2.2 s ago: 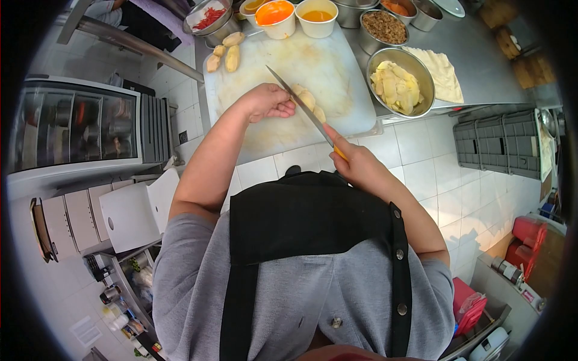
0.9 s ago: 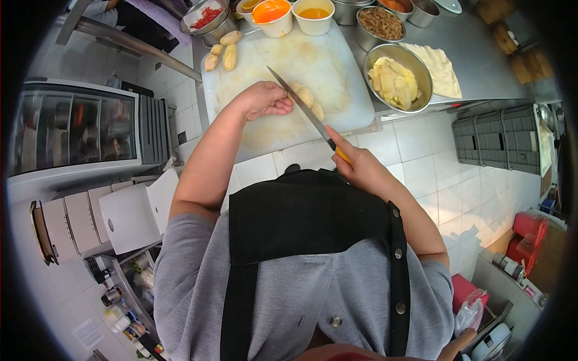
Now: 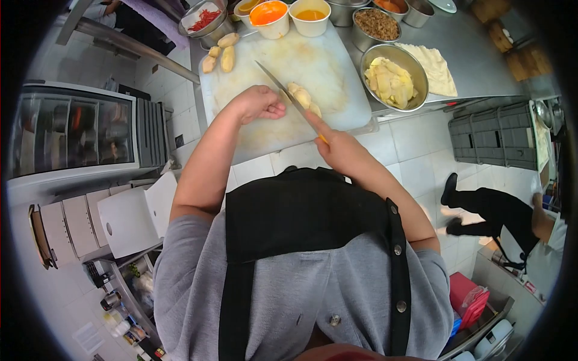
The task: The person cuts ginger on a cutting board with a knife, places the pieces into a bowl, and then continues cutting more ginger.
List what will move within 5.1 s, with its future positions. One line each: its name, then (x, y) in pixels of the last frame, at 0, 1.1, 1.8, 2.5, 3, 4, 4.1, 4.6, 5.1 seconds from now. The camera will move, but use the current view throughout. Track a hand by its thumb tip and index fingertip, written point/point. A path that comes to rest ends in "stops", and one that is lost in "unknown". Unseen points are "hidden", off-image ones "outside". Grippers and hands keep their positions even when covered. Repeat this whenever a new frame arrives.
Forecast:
large knife with yellow handle: (302, 111) (319, 115) (324, 123) (352, 140) (347, 130) (337, 126) (335, 126) (299, 132) (395, 120)
bunch of ginger slices: (303, 98) hidden (308, 101) (323, 115) (321, 110) (317, 103) (319, 107) hidden hidden
peeled ginger piece: hidden (290, 96) hidden hidden (265, 104) stops
left hand: (280, 97)/(281, 101) (286, 103)/(291, 86) (269, 112)/(269, 105) (289, 104)/(312, 88) (313, 118)/(330, 113) (303, 87)/(303, 71) (309, 89)/(302, 71) (306, 87)/(295, 68) (393, 42)/(391, 29)
right hand: (319, 141)/(312, 111) (331, 136)/(328, 110) (329, 140)/(322, 110) (375, 180)/(370, 157) (365, 162)/(360, 142) (342, 151)/(347, 130) (339, 149)/(345, 128) (298, 148)/(305, 125) (383, 150)/(402, 121)

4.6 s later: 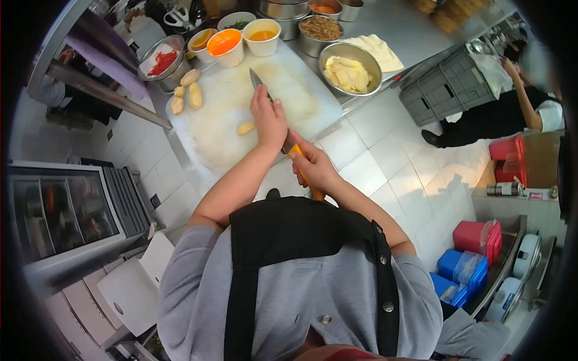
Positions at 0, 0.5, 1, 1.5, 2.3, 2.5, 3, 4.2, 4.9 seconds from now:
large knife with yellow handle: (288, 142) (370, 100) (406, 85) (380, 90) (328, 130) (327, 132) (343, 141) (340, 146) (333, 143)
peeled ginger piece: (246, 127) (246, 127) (246, 127) (246, 127) (248, 126) (248, 126) (295, 108) (305, 115) (302, 111)
left hand: (279, 100)/(264, 86) (345, 38)/(339, 29) (348, 24)/(341, 26) (330, 15)/(336, 21) (250, 132)/(244, 119) (247, 132)/(239, 122) (291, 110)/(293, 104) (301, 119)/(298, 108) (303, 136)/(300, 111)
right hand: (293, 155)/(291, 134) (370, 127)/(375, 99) (408, 110)/(410, 88) (387, 115)/(384, 93) (342, 148)/(346, 152) (339, 147)/(341, 151) (353, 158)/(349, 155) (344, 156)/(344, 129) (340, 157)/(338, 132)

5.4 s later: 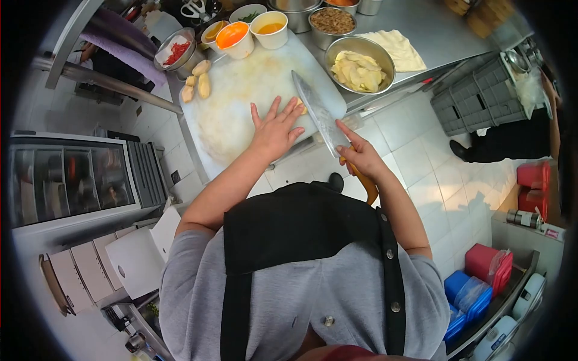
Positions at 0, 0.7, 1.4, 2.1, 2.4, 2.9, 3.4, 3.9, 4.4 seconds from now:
large knife with yellow handle: (331, 135) (334, 131) (328, 126) (325, 135) (313, 133) (308, 129) (333, 132) stops
peeled ginger piece: (301, 106) (301, 105) (301, 106) (298, 106) (286, 106) (280, 112) (276, 113) (273, 115) (270, 116)
left hand: (301, 130)/(301, 106) (300, 130)/(302, 107) (301, 131)/(302, 106) (299, 132)/(300, 105) (287, 120)/(282, 98) (285, 113)/(280, 104) (272, 122)/(272, 106) (300, 113)/(297, 105) (301, 116)/(306, 109)
right hand: (339, 150)/(337, 124) (344, 146)/(338, 120) (334, 138)/(329, 112) (331, 148)/(326, 122) (319, 146)/(315, 118) (320, 147)/(312, 117) (335, 146)/(338, 119) stops

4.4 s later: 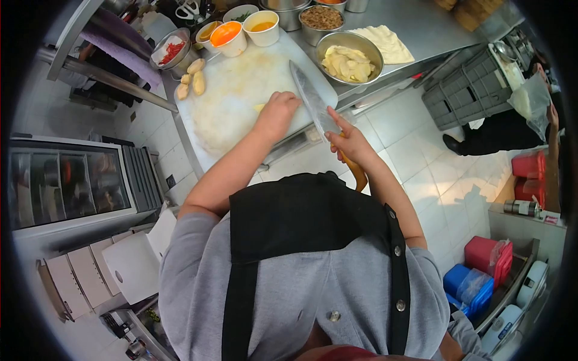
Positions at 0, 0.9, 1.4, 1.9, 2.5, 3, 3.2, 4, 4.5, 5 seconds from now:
left hand: (294, 107)/(298, 101) (300, 128)/(297, 104) (300, 128)/(299, 104) unknown

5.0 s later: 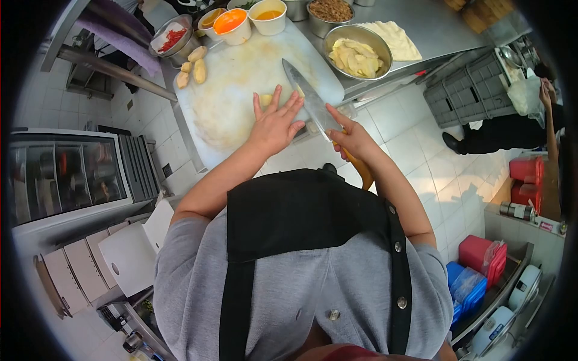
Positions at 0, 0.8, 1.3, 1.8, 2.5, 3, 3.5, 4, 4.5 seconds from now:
large knife with yellow handle: (327, 122) (327, 121) (318, 124) (307, 113) (323, 105) (406, 84) (399, 87) (342, 111) (341, 119)
peeled ginger piece: (266, 99) (266, 99) hidden hidden hidden hidden hidden (266, 101) (280, 94)
thin ginger slab: (300, 92) (301, 95) (292, 91) (281, 86) (314, 66) (337, 53) hidden hidden hidden
left hand: (301, 122)/(302, 99) (301, 122)/(302, 99) (291, 114)/(288, 91) (293, 91)/(263, 70) (303, 68)/(307, 64) (337, 38)/(345, 46) (354, 47)/(353, 43) (255, 104)/(260, 92) (275, 97)/(272, 98)
right hand: (328, 133)/(328, 107) (331, 135)/(330, 110) (322, 137)/(320, 110) (315, 135)/(313, 104) (330, 125)/(331, 97) (402, 99)/(413, 77) (396, 102)/(409, 79) (347, 132)/(348, 96) (343, 137)/(347, 102)

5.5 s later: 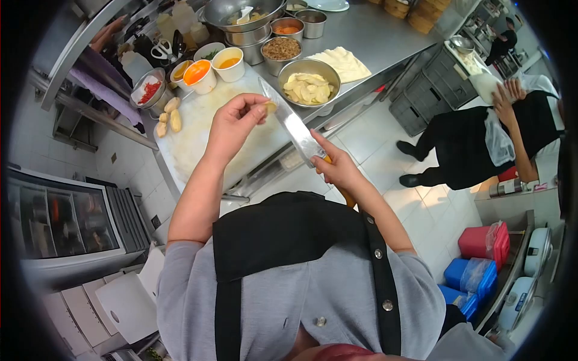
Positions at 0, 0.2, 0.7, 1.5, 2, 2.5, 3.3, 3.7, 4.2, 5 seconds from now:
large knife with yellow handle: (306, 144) (312, 138) (303, 152) (296, 147) (296, 148) (296, 148) (293, 146) (292, 147) (292, 148) (285, 147)
peeled ginger piece: (270, 106) (263, 120) (261, 123) (261, 122) (261, 122) (262, 122) (263, 122) (261, 124) (260, 123) (257, 128)
left hand: (263, 109)/(266, 101) (261, 120)/(262, 114) (256, 135)/(259, 131) (270, 145)/(265, 121) (270, 144)/(266, 121) (270, 144)/(265, 121) (270, 144)/(265, 121) (266, 139)/(258, 118) (264, 142)/(258, 126) (263, 141)/(259, 126)
right hand: (315, 160)/(314, 132) (316, 155)/(317, 128) (309, 164)/(307, 142) (304, 162)/(301, 140) (304, 163)/(301, 141) (303, 163)/(300, 140) (298, 159)/(295, 136) (298, 161)/(295, 139) (299, 161)/(297, 138) (291, 159)/(289, 136)

